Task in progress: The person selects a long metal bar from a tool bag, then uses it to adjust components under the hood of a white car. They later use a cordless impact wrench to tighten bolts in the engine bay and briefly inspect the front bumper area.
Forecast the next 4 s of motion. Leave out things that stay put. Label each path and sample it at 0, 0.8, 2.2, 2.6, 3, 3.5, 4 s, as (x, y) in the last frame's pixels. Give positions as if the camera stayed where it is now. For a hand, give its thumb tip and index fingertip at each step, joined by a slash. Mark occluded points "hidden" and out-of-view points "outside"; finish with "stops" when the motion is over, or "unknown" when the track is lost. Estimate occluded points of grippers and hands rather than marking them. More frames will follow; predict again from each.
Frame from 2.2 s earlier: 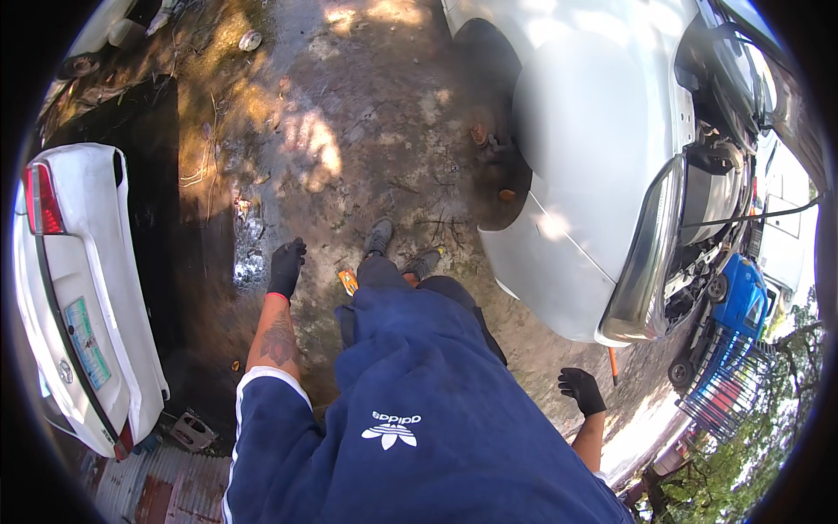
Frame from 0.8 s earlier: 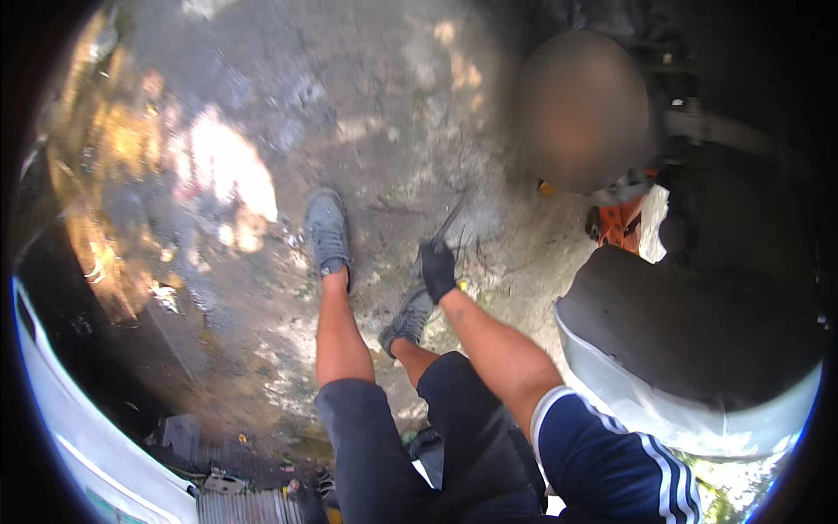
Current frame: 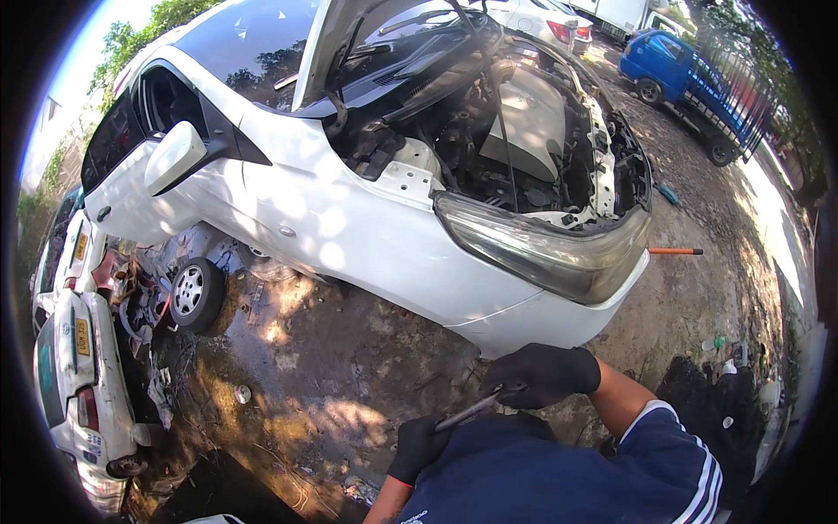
long metal breaker bar: (474, 409) (629, 184) (516, 142) (536, 147) (527, 136) (529, 135) (522, 124)
left hand: (455, 427)/(443, 430) (471, 155)/(461, 139) (477, 121)/(479, 120) (469, 116)/(475, 132) (456, 110)/(461, 124) (465, 104)/(470, 121) (461, 101)/(467, 117)
right hand: (507, 402)/(482, 384) (629, 186)/(622, 172) (526, 163)/(511, 141) (577, 162)/(572, 149) (579, 146)/(581, 140) (578, 149)/(577, 144) (571, 127)/(556, 110)

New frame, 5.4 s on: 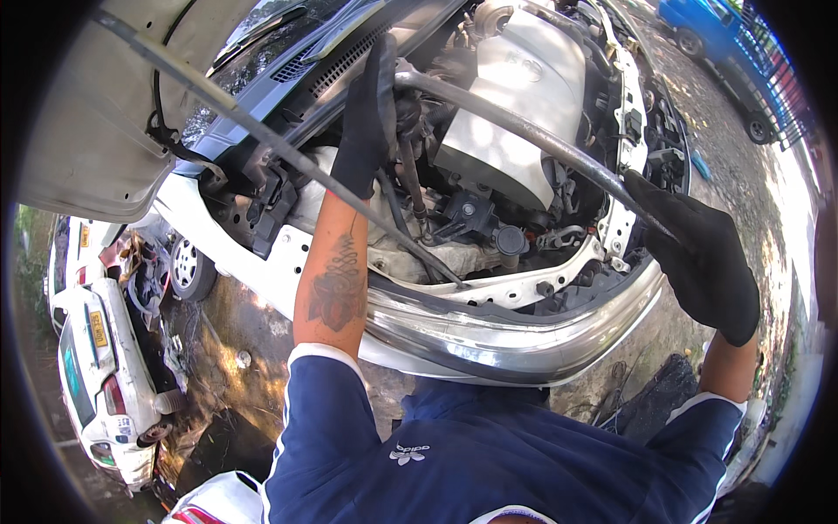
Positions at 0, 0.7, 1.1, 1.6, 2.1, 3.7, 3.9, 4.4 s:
long metal breaker bar: (537, 136) (551, 145) (555, 139) (506, 171) (551, 160) (562, 124) (567, 128) (540, 129)
dark socket extension bar: (410, 177) (455, 140) (449, 157) (455, 147) (458, 164) (447, 158) (445, 161) (429, 153)
left hand: (382, 44)/(406, 91) (494, 34)/(478, 69) (493, 41)/(474, 69) (501, 45)/(485, 71) (510, 42)/(488, 73) (469, 42)/(476, 75) (458, 44)/(476, 81) (407, 28)/(420, 65)
right hand: (655, 239)/(636, 180) (593, 285)/(599, 197) (618, 259)/(598, 169) (470, 386)/(493, 257) (567, 289)/(578, 279) (615, 178)/(625, 174) (630, 191)/(640, 188) (613, 208)/(622, 191)

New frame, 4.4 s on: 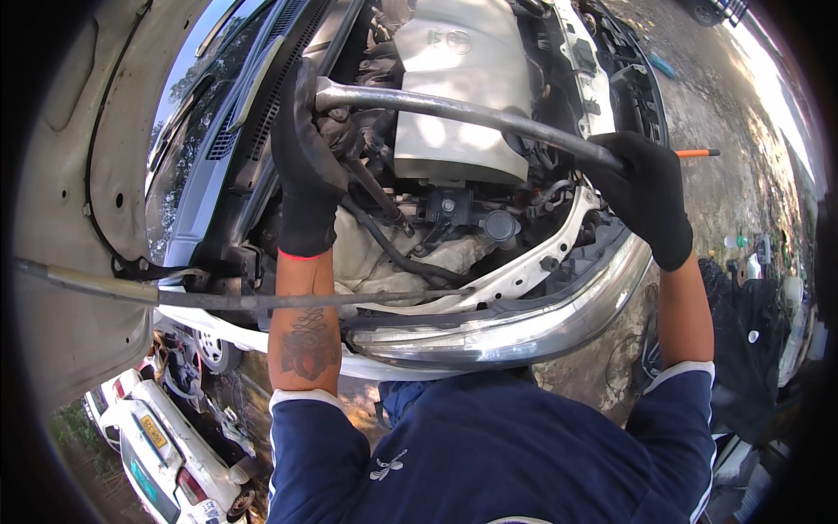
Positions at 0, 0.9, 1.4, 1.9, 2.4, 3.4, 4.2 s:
long metal breaker bar: (478, 115) (568, 252) (523, 283) (504, 300) (571, 276) (596, 206) (563, 116)
dark socket extension bar: (373, 187) (474, 213) hidden hidden hidden (489, 206) hidden
left hand: (294, 69)/(325, 101) (520, 154)/(523, 150) (504, 127)/(508, 149) (509, 126)/(507, 147) (504, 141)/(517, 161) (507, 135)/(510, 154) (503, 144)/(514, 153)
right hand: (587, 167)/(592, 143) (604, 341)/(619, 325) (521, 399)/(545, 356) (481, 431)/(507, 363) (601, 374)/(616, 351) (658, 229)/(669, 255) (599, 73)/(613, 77)

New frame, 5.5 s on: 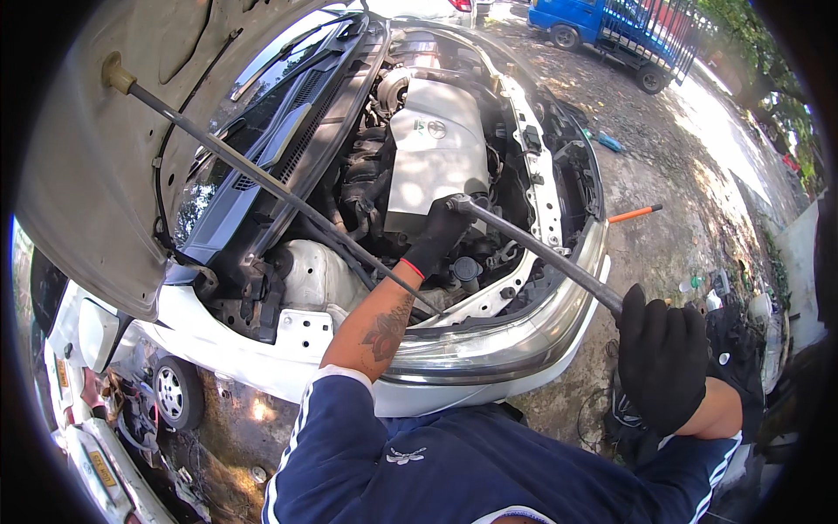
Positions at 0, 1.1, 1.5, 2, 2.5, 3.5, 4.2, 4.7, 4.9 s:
long metal breaker bar: (547, 254) (576, 106) (438, 108) (334, 143) (331, 148) hidden hidden hidden hidden
dark socket extension bar: hidden (456, 210) (482, 216) hidden hidden (467, 235) (467, 235) (467, 235) hidden
left hand: (476, 211)/(474, 213) (485, 198)/(482, 213) (498, 222)/(496, 223) (473, 212)/(476, 214) (480, 219)/(474, 208) (401, 289)/(382, 281) (402, 326)/(383, 310) (649, 319)/(644, 319) (675, 300)/(668, 302)
right hand: (635, 313)/(641, 302) (563, 126)/(562, 116) (437, 116)/(424, 116) (336, 140)/(316, 140) (333, 132)/(319, 123) (538, 516)/(533, 518) outside (653, 447)/(649, 447) (652, 436)/(646, 437)

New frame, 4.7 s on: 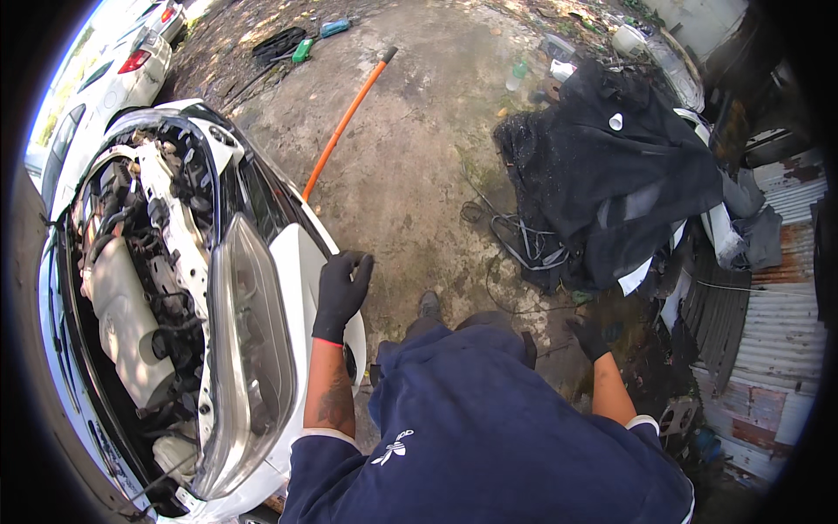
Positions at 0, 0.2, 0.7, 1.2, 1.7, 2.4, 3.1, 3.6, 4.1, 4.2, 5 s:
teal cordless impact wrench: hidden hidden hidden hidden hidden hidden hidden (159, 249) (159, 249) (159, 248) (145, 201)
short impact socket: hidden hidden hidden hidden hidden hidden hidden hidden (162, 262) (162, 262) (162, 215)
left hand: (368, 261)/(365, 262) (416, 176)/(412, 182) (364, 187)/(373, 196) (372, 58)/(381, 63) (364, 41)/(372, 43) (273, 66)/(280, 66) (118, 112)/(119, 117) (119, 153)/(121, 164) (147, 231)/(159, 229) (151, 245)/(164, 244) (140, 194)/(144, 201)
right hand: (566, 323)/(564, 320) (561, 301)/(556, 303) (551, 119)/(550, 127) (510, 42)/(512, 49) (471, 2)/(472, 5) outside/(321, 1) (170, 71)/(173, 74) (176, 88)/(180, 89) (157, 121)/(161, 120) (156, 130)/(160, 129) (145, 217)/(149, 213)

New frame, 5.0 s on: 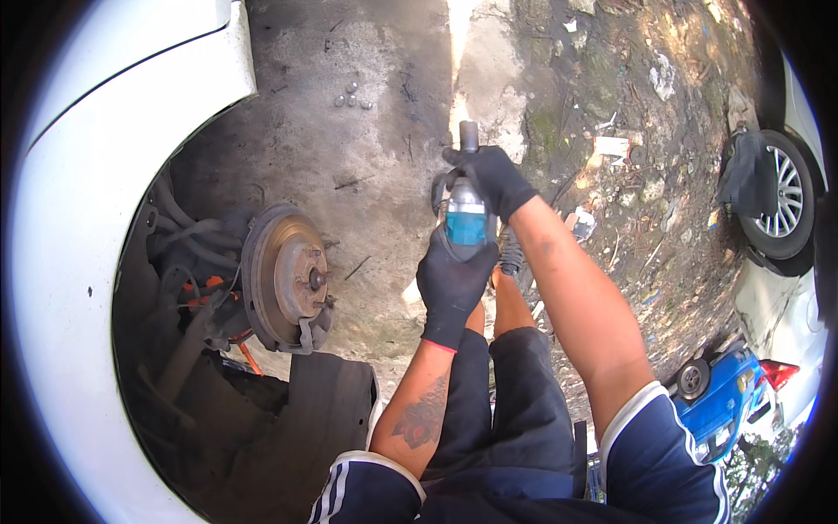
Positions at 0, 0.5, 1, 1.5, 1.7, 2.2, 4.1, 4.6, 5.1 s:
teal cordless impact wrench: (466, 220) (456, 291) (505, 482) outside outside outside (277, 492) (227, 476) (186, 463)
left hand: (492, 247)/(457, 227) (485, 317)/(455, 298) (531, 521)/(533, 491) outside outside outside (292, 490)/(285, 486) (240, 456)/(240, 453) (203, 430)/(203, 426)
right hand: (443, 151)/(449, 166) (484, 203)/(476, 178) (530, 473)/(518, 464) outside outside outside (283, 495)/(277, 493) (228, 477)/(226, 474) (184, 464)/(183, 457)

